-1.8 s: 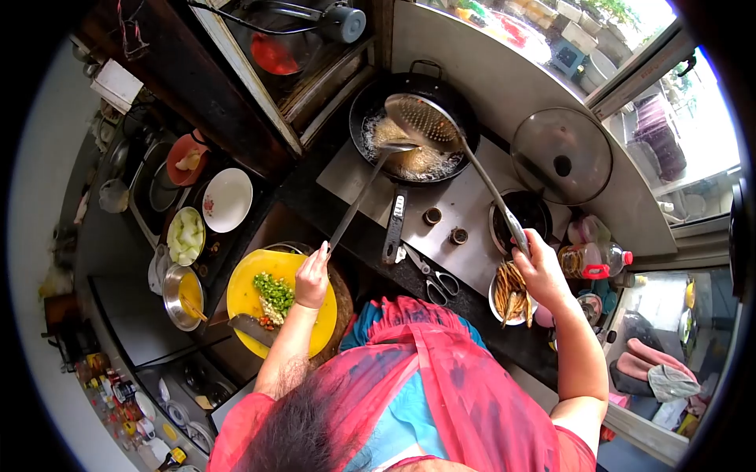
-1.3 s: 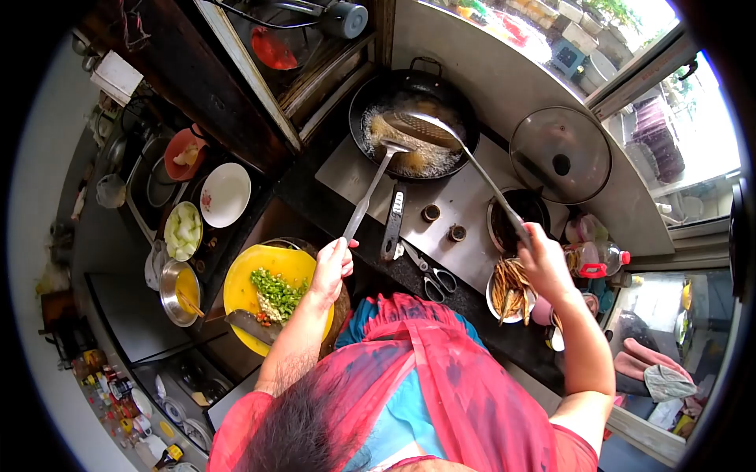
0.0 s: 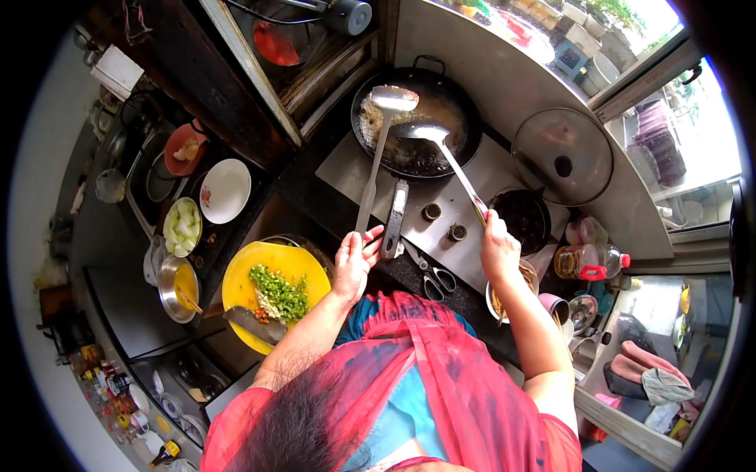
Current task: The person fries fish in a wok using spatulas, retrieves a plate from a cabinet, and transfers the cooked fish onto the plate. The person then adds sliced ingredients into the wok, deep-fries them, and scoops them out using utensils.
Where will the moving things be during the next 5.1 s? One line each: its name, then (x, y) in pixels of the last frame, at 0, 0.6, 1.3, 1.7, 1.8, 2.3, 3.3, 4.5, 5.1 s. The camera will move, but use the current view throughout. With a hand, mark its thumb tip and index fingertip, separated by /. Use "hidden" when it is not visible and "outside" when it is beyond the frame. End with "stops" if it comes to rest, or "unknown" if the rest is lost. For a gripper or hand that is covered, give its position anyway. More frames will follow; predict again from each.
perforated metal skimmer ladle: (444, 150) (476, 120) (445, 124) (449, 143) (459, 141) (449, 158) (485, 121) (487, 123) (441, 163)
right hand: (493, 230)/(493, 216) (503, 209)/(509, 197) (472, 191)/(473, 193) (491, 219)/(490, 219) (500, 225)/(498, 224) (487, 251)/(484, 248) (498, 195)/(501, 193) (504, 199)/(505, 199) (461, 212)/(477, 217)

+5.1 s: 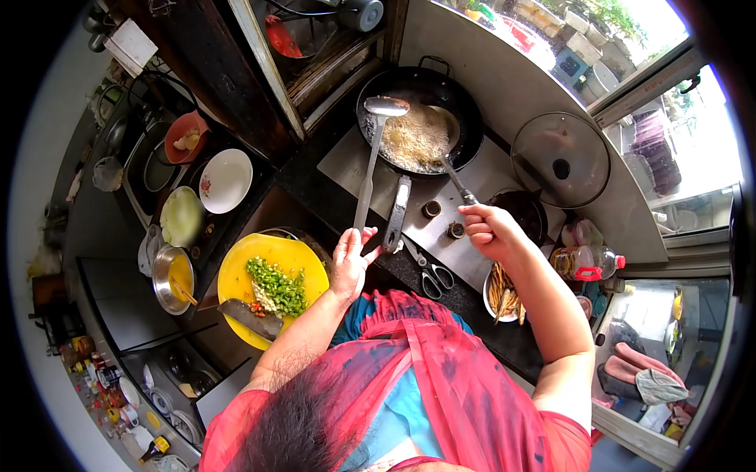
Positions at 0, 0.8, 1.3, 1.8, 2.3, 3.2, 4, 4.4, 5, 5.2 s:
long-handled metal spatula: (372, 162) (373, 163) (374, 168) (370, 168) (373, 169) (377, 166) (377, 156) (372, 145) stops
perforated metal skimmer ladle: (446, 158) (471, 140) (455, 143) (452, 144) (458, 140) (466, 129) (486, 133) (490, 114) (469, 123) (475, 122)
left hand: (353, 233)/(365, 233) (352, 232)/(364, 232) (351, 235)/(364, 234) (349, 236)/(362, 236) (350, 238)/(363, 237) (353, 234)/(365, 235) (340, 225)/(354, 228) (333, 210)/(347, 215) stops
right hand: (465, 207)/(480, 212) (481, 211)/(484, 212) (469, 226)/(470, 224) (465, 229)/(466, 228) (467, 225)/(467, 223) (482, 213)/(488, 203) (501, 227)/(502, 224) (504, 198)/(505, 196) (500, 203)/(500, 199) (510, 212)/(511, 206)

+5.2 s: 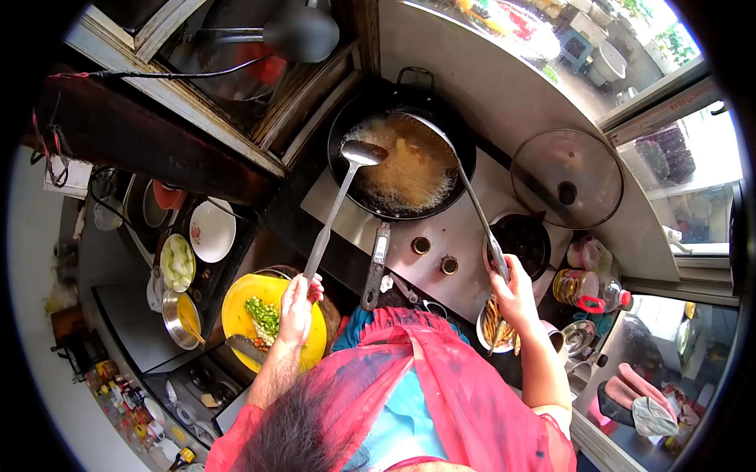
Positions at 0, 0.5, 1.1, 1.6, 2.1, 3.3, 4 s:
long-handled metal spatula: (337, 206) (337, 203) (336, 206) (336, 206) (351, 195) (390, 164) (351, 187)
perforated metal skimmer ladle: (458, 163) (470, 154) (471, 166) (437, 173) (450, 162) (433, 155) (469, 196)
left hand: (301, 279)/(316, 281) (303, 284)/(317, 286) (302, 283)/(317, 284) (303, 285)/(318, 287) (338, 271)/(351, 274) (399, 186)/(408, 190) (348, 209)/(360, 227)
right hand: (495, 273)/(497, 263) (500, 266)/(503, 260) (484, 261)/(484, 257) (456, 276)/(455, 270) (465, 273)/(469, 267) (427, 217)/(431, 222) (464, 251)/(468, 258)

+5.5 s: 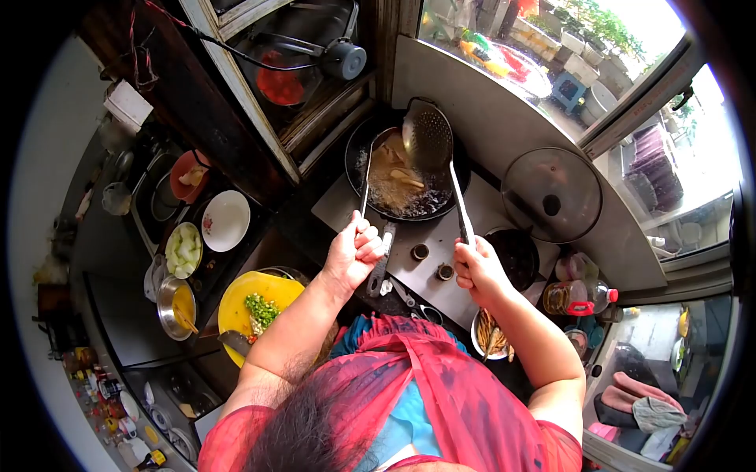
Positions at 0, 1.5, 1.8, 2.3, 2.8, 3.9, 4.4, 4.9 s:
long-handled metal spatula: (366, 181) (357, 196) (357, 198) (362, 204) (376, 189) (377, 205) (361, 197) (370, 203)
perforated metal skimmer ladle: (450, 164) (455, 176) (470, 173) (424, 198) (447, 173) (472, 205) (465, 189) (474, 187)
left hand: (356, 212)/(358, 230) (345, 229)/(340, 250) (348, 234)/(344, 254) (358, 244)/(352, 265) (360, 223)/(354, 243) (340, 230)/(333, 251) (336, 237)/(344, 251) (337, 242)/(337, 259)
right hand: (457, 247)/(460, 244) (468, 264)/(470, 257) (472, 249)/(476, 248) (438, 244)/(449, 254) (447, 243)/(451, 244) (438, 282)/(443, 274) (444, 274)/(450, 268) (454, 259)/(457, 255)

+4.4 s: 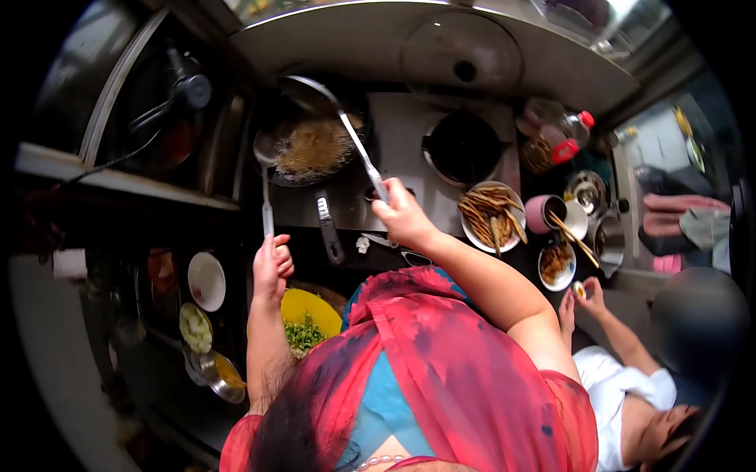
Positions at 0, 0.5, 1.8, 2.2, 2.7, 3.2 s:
long-handled metal spatula: (266, 189) (274, 188) (265, 190) (247, 164) (261, 158) (259, 187)
perforated metal skimmer ladle: (340, 114) (353, 106) (326, 113) (339, 100) (339, 94) (335, 127)
left hand: (269, 235)/(283, 242) (269, 239)/(279, 253) (276, 241)/(285, 251) (262, 214)/(264, 223) (260, 209)/(256, 217) (262, 241)/(261, 252)
right hand: (375, 202)/(381, 193) (381, 182)/(383, 176) (374, 195)/(377, 187) (386, 167)/(387, 163) (405, 126)/(410, 126) (408, 132)/(412, 137)

